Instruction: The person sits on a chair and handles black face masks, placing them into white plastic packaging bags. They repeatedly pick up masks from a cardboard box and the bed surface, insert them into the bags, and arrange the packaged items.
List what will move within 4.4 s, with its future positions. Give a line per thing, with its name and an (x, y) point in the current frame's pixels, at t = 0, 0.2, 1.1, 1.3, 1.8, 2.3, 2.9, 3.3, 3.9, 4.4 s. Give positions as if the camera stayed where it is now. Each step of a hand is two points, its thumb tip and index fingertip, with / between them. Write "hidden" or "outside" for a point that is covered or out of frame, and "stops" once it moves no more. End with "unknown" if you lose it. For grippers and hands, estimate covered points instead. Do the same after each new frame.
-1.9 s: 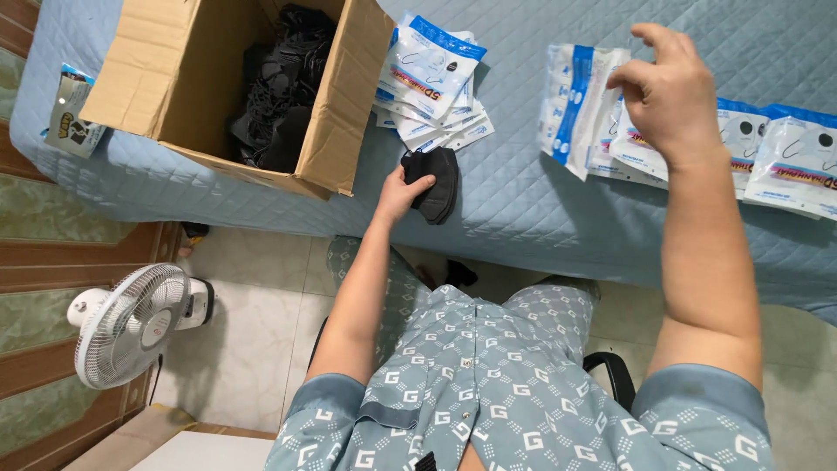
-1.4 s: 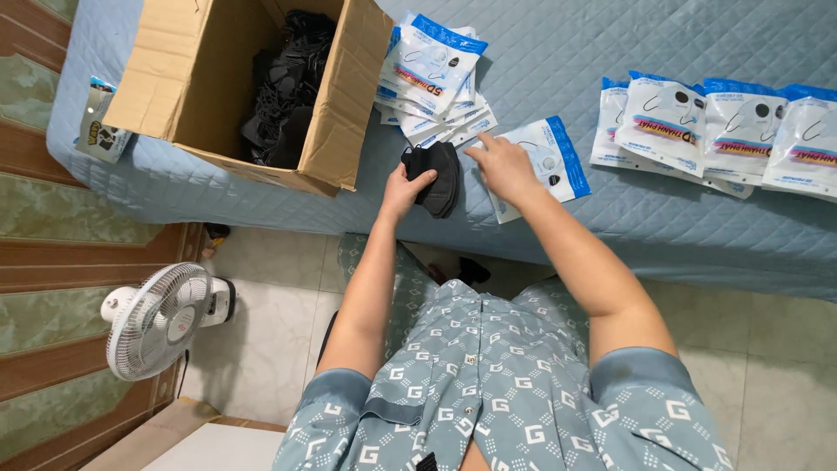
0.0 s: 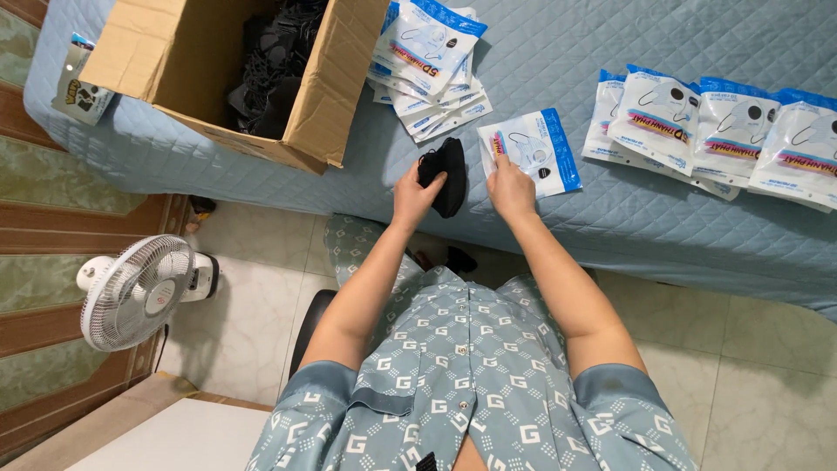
white and blue plastic mask bag: (530, 154) (530, 155) (508, 148) (511, 151) (503, 153) (499, 154) (515, 148) stops
stack of black face masks: (445, 177) (453, 183) (474, 200) (475, 200) (472, 200) (476, 209) (487, 197) (482, 195) hidden hidden
left hand: (445, 173)/(434, 158) (454, 179)/(446, 161) (475, 193)/(471, 180) (476, 193)/(471, 178) (482, 183)/(465, 165) (490, 173)/(480, 175) (489, 193)/(497, 180) (485, 175)/(487, 163) (491, 165)/(490, 162) (489, 180)/(487, 169)
right hand: (494, 173)/(497, 164) (495, 174)/(500, 165) (506, 179)/(507, 171) (511, 173)/(515, 171) (486, 183)/(492, 183) (486, 185)/(488, 185) (504, 178)/(499, 156) (489, 187)/(485, 162) (486, 189)/(479, 165) (482, 190)/(478, 168)

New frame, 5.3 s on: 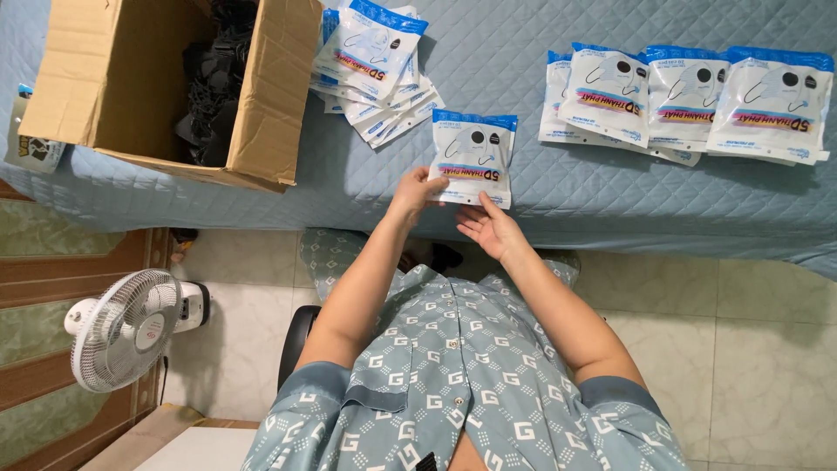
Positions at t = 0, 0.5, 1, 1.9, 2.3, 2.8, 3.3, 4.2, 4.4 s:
white and blue plastic mask bag: (472, 158) (481, 166) (574, 137) (702, 87) (681, 118) stops
left hand: (449, 179)/(441, 174) (467, 201)/(458, 192) (460, 184)/(458, 170) (461, 201)/(456, 161) (458, 206)/(456, 164) (437, 243)/(447, 219) (222, 160)/(231, 133) (258, 138)/(253, 133) (260, 139)/(256, 136)
right hand: (481, 189)/(471, 204) (492, 187)/(494, 194) (575, 169)/(576, 171) (706, 114)/(691, 125) (667, 178)/(663, 185) (463, 175)/(467, 158) (440, 182)/(450, 151) (434, 172)/(439, 139) (436, 172)/(440, 138)

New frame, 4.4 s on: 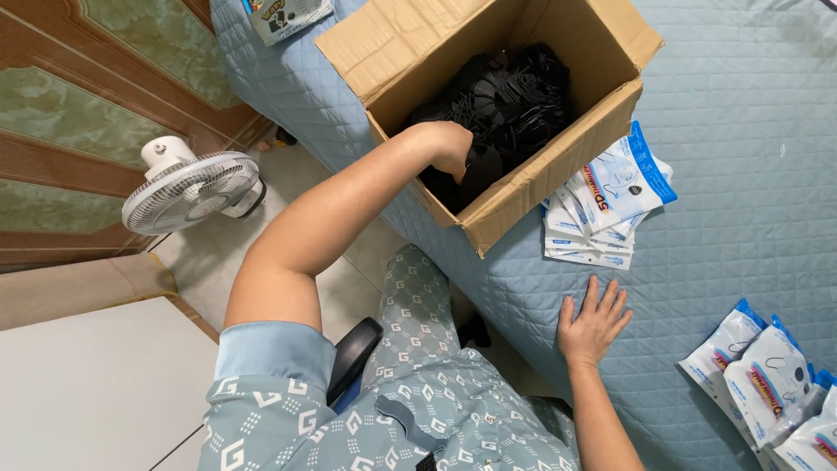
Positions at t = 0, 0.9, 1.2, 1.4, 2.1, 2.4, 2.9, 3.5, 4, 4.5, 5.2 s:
stack of black face masks: hidden hidden hidden hidden (531, 91) (527, 87) (560, 50) (667, 240) (659, 382) (629, 358) (579, 357)
left hand: (463, 173)/(456, 162) (445, 128)/(463, 121) (541, 153)/(532, 113) (524, 140)/(533, 130) (516, 95)/(515, 51) (515, 87)/(504, 44) (541, 40)/(529, 29) (665, 229)/(664, 202) (639, 380)/(664, 378) (580, 394)/(634, 362) (592, 360)/(589, 345)
right hand: (567, 299)/(595, 278) (570, 301)/(594, 279) (570, 302)/(594, 280) (570, 302)/(594, 280) (569, 301)/(594, 279) (571, 301)/(595, 279) (570, 296)/(596, 274) (577, 302)/(603, 279) (693, 384)/(597, 345) (641, 375)/(642, 359) (606, 376)/(592, 351)

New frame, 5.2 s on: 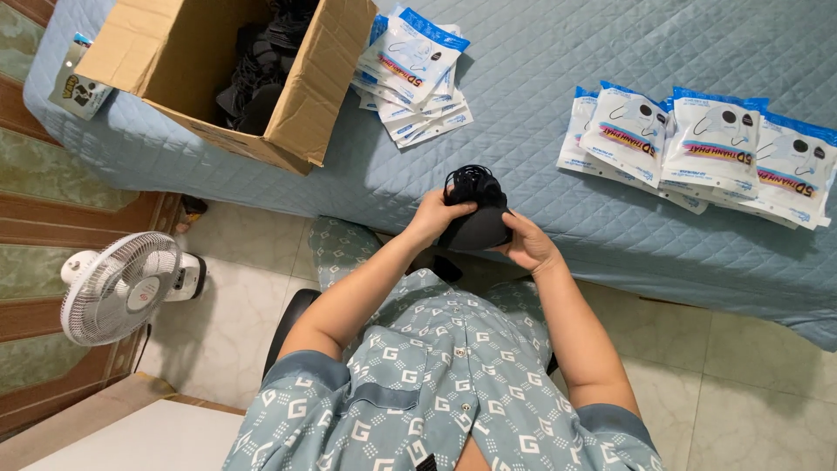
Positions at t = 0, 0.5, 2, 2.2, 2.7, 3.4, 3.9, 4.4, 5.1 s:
stack of black face masks: (475, 212) (486, 206) (538, 169) (543, 170) (538, 172) stops
single black face mask: hidden hidden (497, 132) (484, 109) (482, 167) stops
left hand: (480, 205)/(476, 197) (502, 185)/(491, 189) (457, 151)/(458, 142) (444, 135)/(446, 125) (449, 182)/(453, 163) (484, 187)/(491, 165) (480, 151)/(482, 141) (503, 185)/(501, 162) (503, 186)/(502, 163)
right hand: (503, 214)/(488, 203) (496, 212)/(489, 198) (549, 173)/(534, 168) (558, 173)/(541, 170) (555, 174)/(532, 171) (550, 171)/(521, 166) stops

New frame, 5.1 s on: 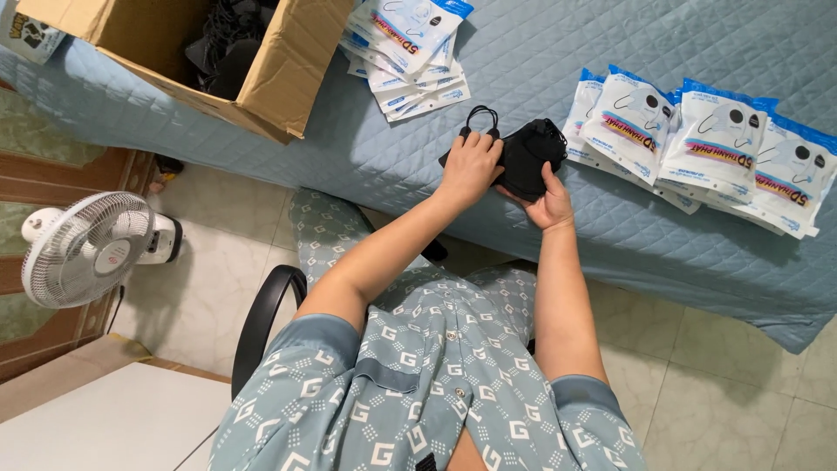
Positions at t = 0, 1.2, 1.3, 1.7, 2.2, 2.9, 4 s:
single black face mask: hidden (474, 98) (473, 127) (476, 151) (474, 157) (475, 162) (479, 164)
left hand: (498, 170)/(499, 145) (437, 118)/(448, 101) (442, 131)/(446, 120) (449, 152)/(456, 140) (448, 164)/(448, 137) (477, 147)/(472, 146) (490, 166)/(493, 143)
right hand: (545, 159)/(519, 151) (546, 166)/(529, 155) (549, 163)/(532, 158) (557, 163)/(537, 159) (548, 160)/(521, 149) (544, 162)/(522, 149) (535, 166)/(519, 157)

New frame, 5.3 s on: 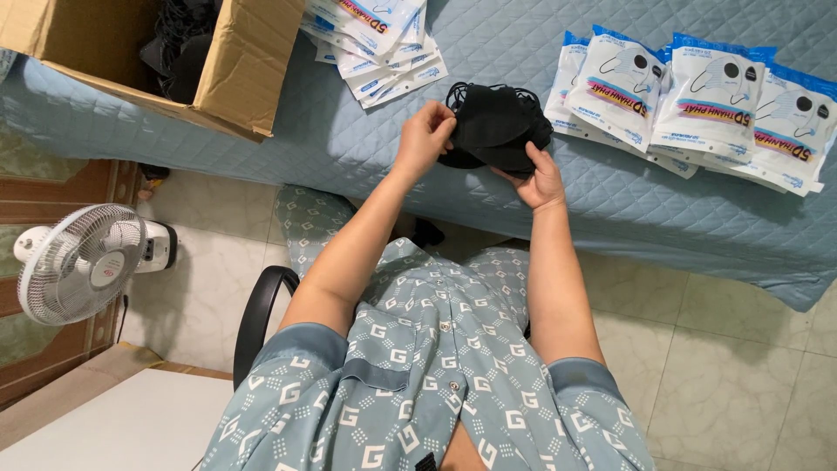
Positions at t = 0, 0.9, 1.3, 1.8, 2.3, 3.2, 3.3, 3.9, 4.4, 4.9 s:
stack of black face masks: (521, 135) (517, 134) (526, 129) (516, 132) (515, 133) (517, 134) (517, 133) (526, 133) (534, 132) (542, 133)
single black face mask: (489, 120) (456, 133) (459, 134) stops
single black face mask: hidden hidden hidden hidden hidden hidden hidden (498, 133) (459, 108) (464, 104)
left hand: (452, 121)/(452, 120) (427, 138)/(426, 137) (448, 171)/(442, 106) (448, 164)/(438, 106) (456, 166)/(449, 116) (456, 126)/(452, 97) (474, 130)/(469, 101) (464, 136)/(469, 116) (426, 118)/(429, 106) (430, 114)/(439, 100)
right hand: (529, 140)/(514, 130) (534, 140)/(520, 133) (542, 135)/(535, 121) (534, 139)/(525, 125) (531, 140)/(522, 127) (532, 139)/(519, 130) (531, 140)/(516, 132) (530, 141)/(516, 131) (547, 140)/(532, 135) (552, 141)/(533, 130)

